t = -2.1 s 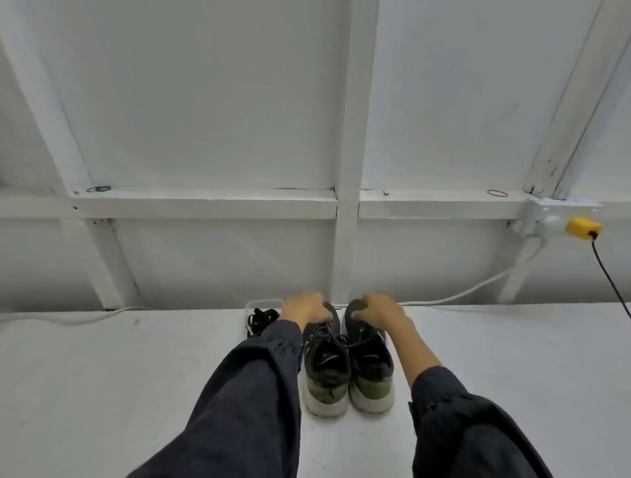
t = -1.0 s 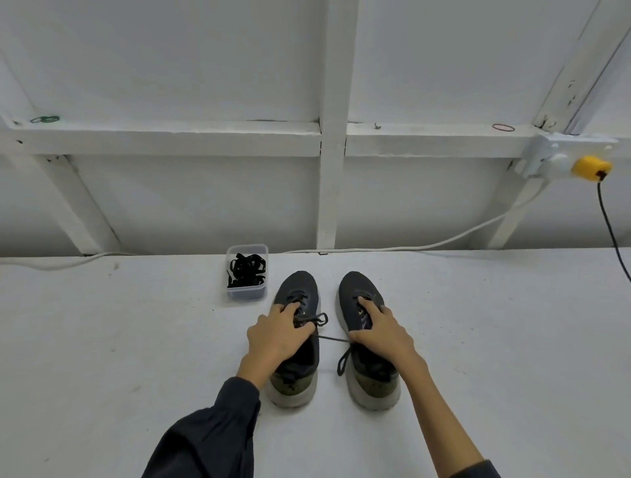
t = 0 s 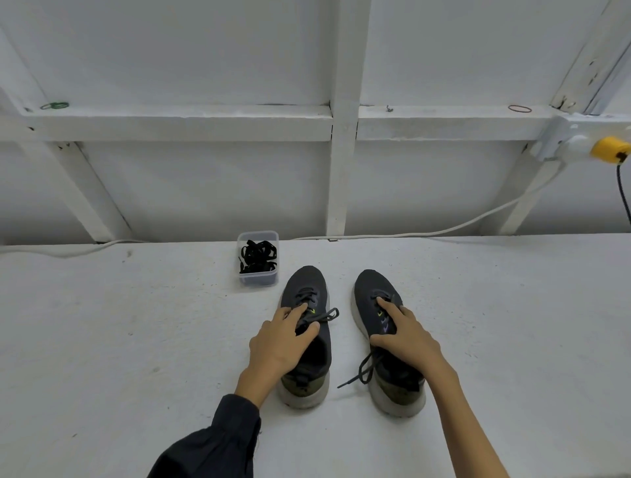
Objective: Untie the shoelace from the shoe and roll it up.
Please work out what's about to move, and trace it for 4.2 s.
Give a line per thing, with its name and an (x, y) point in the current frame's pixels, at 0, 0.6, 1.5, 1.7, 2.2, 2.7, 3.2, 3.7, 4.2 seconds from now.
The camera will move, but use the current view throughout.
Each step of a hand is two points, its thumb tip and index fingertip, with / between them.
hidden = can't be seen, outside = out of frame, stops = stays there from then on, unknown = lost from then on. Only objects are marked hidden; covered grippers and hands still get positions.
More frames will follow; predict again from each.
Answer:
clear plastic box of laces: (257, 258) (257, 258) (257, 258) (257, 258) (277, 254) (382, 252) (428, 254) (448, 246) (448, 246)
dark gray shoelace: (368, 365) (368, 365) (368, 365) (368, 365) (368, 365) (368, 365) (368, 365) (368, 365) (397, 315)
left hand: (315, 319)/(304, 299) (316, 326)/(304, 305) (261, 327)/(259, 310) (262, 325)/(258, 309) (262, 325)/(257, 309) (262, 326)/(257, 310) (264, 325)/(259, 311) (351, 306)/(350, 284) (383, 318)/(378, 303)
right hand: (371, 338)/(378, 295) (371, 342)/(377, 299) (332, 266)/(340, 245) (305, 254)/(288, 232) (298, 253)/(293, 250) (400, 260)/(395, 259) (448, 272)/(437, 258) (401, 322)/(398, 304) (396, 312)/(397, 293)

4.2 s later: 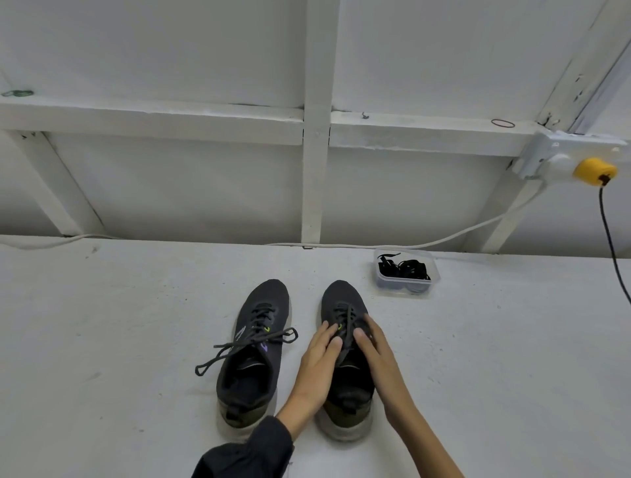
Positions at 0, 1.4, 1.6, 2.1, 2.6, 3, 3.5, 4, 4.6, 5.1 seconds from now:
dark gray shoelace: (347, 335) (349, 320) (351, 309) (348, 326) (346, 329) (346, 328) (344, 306) (351, 321) (351, 316) (355, 311)
left hand: (339, 335)/(338, 319) (337, 343)/(342, 331) (338, 343)/(342, 332) (344, 347)/(343, 328) (336, 342)/(339, 328) (338, 327)/(335, 327) (268, 272)/(272, 274) (342, 338)/(327, 310) (339, 354)/(330, 317) (350, 338)/(338, 312)
right hand: (353, 330)/(359, 309) (352, 327)/(345, 323) (357, 285)/(356, 283) (350, 353)/(356, 339) (351, 346)/(345, 342) (372, 338)/(368, 340) (435, 282)/(429, 279) (361, 344)/(359, 350) (355, 321)/(355, 326) (369, 317)/(370, 326)

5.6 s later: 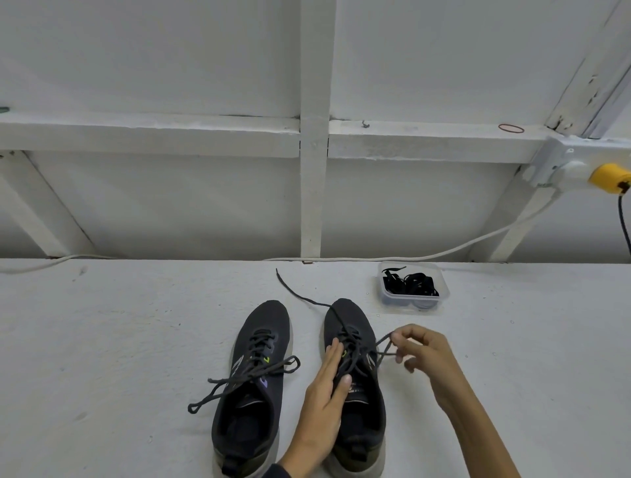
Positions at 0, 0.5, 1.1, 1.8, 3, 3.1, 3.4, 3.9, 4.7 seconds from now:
dark gray shoelace: (367, 347) (366, 345) (368, 341) (370, 352) (355, 352) (352, 352) (353, 350) (351, 349) (344, 349)
left hand: (349, 372)/(341, 339) (349, 372)/(341, 339) (349, 372)/(341, 339) (348, 372)/(340, 339) (346, 358)/(343, 362) (338, 345)/(337, 352) (341, 347)/(337, 357) (334, 332)/(336, 350) (316, 333)/(318, 351)
right hand: (388, 339)/(390, 345) (379, 345)/(386, 354) (392, 340)/(394, 348) (401, 330)/(399, 341) (358, 365)/(361, 344) stops

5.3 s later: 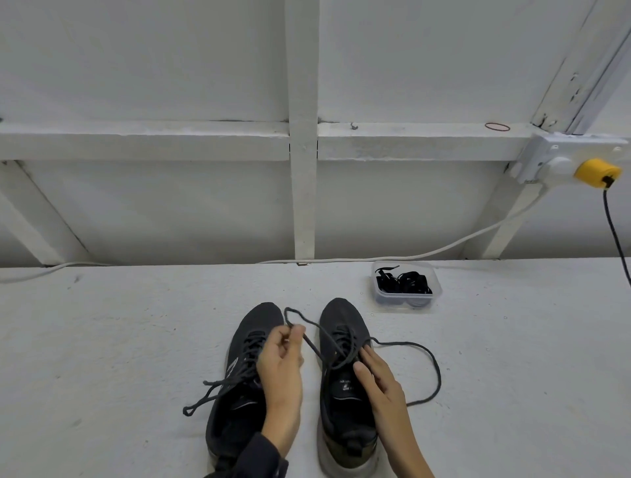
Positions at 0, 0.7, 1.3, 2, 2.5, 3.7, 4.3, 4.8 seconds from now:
dark gray shoelace: (333, 345) (333, 346) (332, 339) (349, 348) (353, 346) (354, 341) (358, 348) (365, 340)
left hand: (300, 325)/(303, 338) (302, 321)/(306, 330) (290, 313)/(296, 326) (342, 359)/(333, 346) (340, 381)/(333, 341) stops
right hand: (353, 365)/(356, 342) (352, 365)/(354, 343) (353, 366)/(357, 342) (358, 365)/(357, 366) (362, 342)/(362, 348) (361, 348)/(361, 354) (360, 363)/(364, 361) (368, 347)/(368, 347)

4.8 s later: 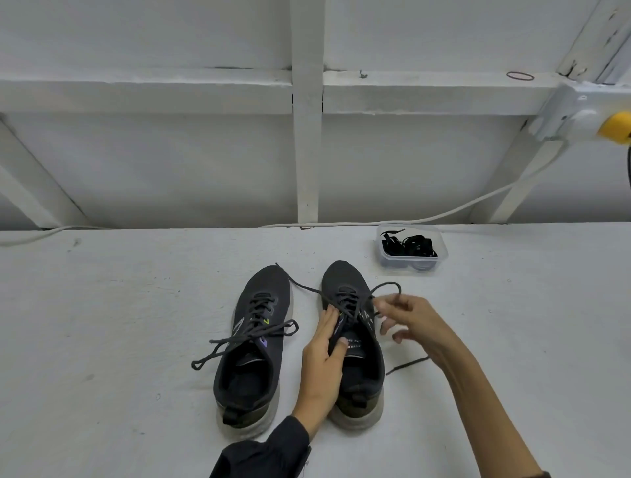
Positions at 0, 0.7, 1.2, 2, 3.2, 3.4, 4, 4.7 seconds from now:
dark gray shoelace: (370, 301) (368, 302) (371, 302) (377, 307) (360, 306) (361, 306) (360, 306) (350, 306)
left hand: (341, 340)/(335, 304) (341, 339)/(335, 304) (342, 339)/(335, 305) (347, 319)/(350, 312) (327, 293)/(329, 301) (335, 299)/(337, 308) (335, 306)/(336, 316) (320, 300)/(323, 307)
right hand: (373, 307)/(372, 308) (365, 316)/(374, 325) (365, 320)/(372, 328) (363, 318)/(361, 307) (355, 324)/(358, 304) stops

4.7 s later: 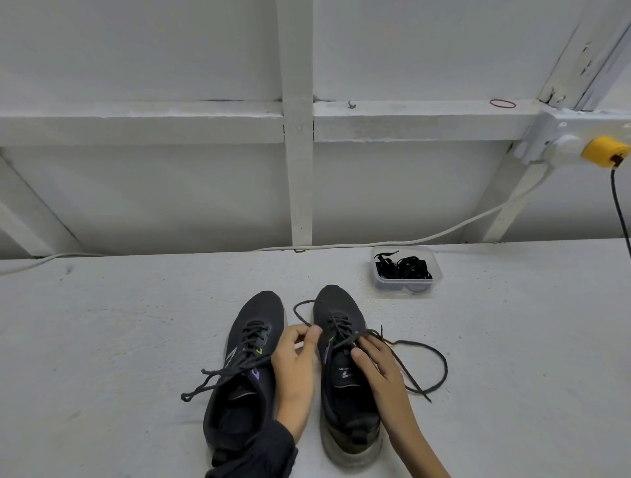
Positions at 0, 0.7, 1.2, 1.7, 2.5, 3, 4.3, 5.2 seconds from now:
dark gray shoelace: (345, 333) (338, 331) (336, 329) (334, 327) (333, 324) (334, 327) (332, 328) (342, 326)
left hand: (314, 328)/(317, 335) (300, 314)/(304, 322) (298, 307)/(302, 319) (308, 317)/(313, 323) (321, 326)/(324, 327) (321, 336)/(326, 345) (309, 334)/(315, 342) (342, 360)/(332, 326)
right hand: (350, 352)/(352, 334) (351, 351)/(353, 332) (351, 351)/(354, 331) (351, 350)/(355, 332) (352, 351)/(355, 332) (350, 352)/(354, 332) (351, 351)/(352, 331) (353, 320)/(357, 325)

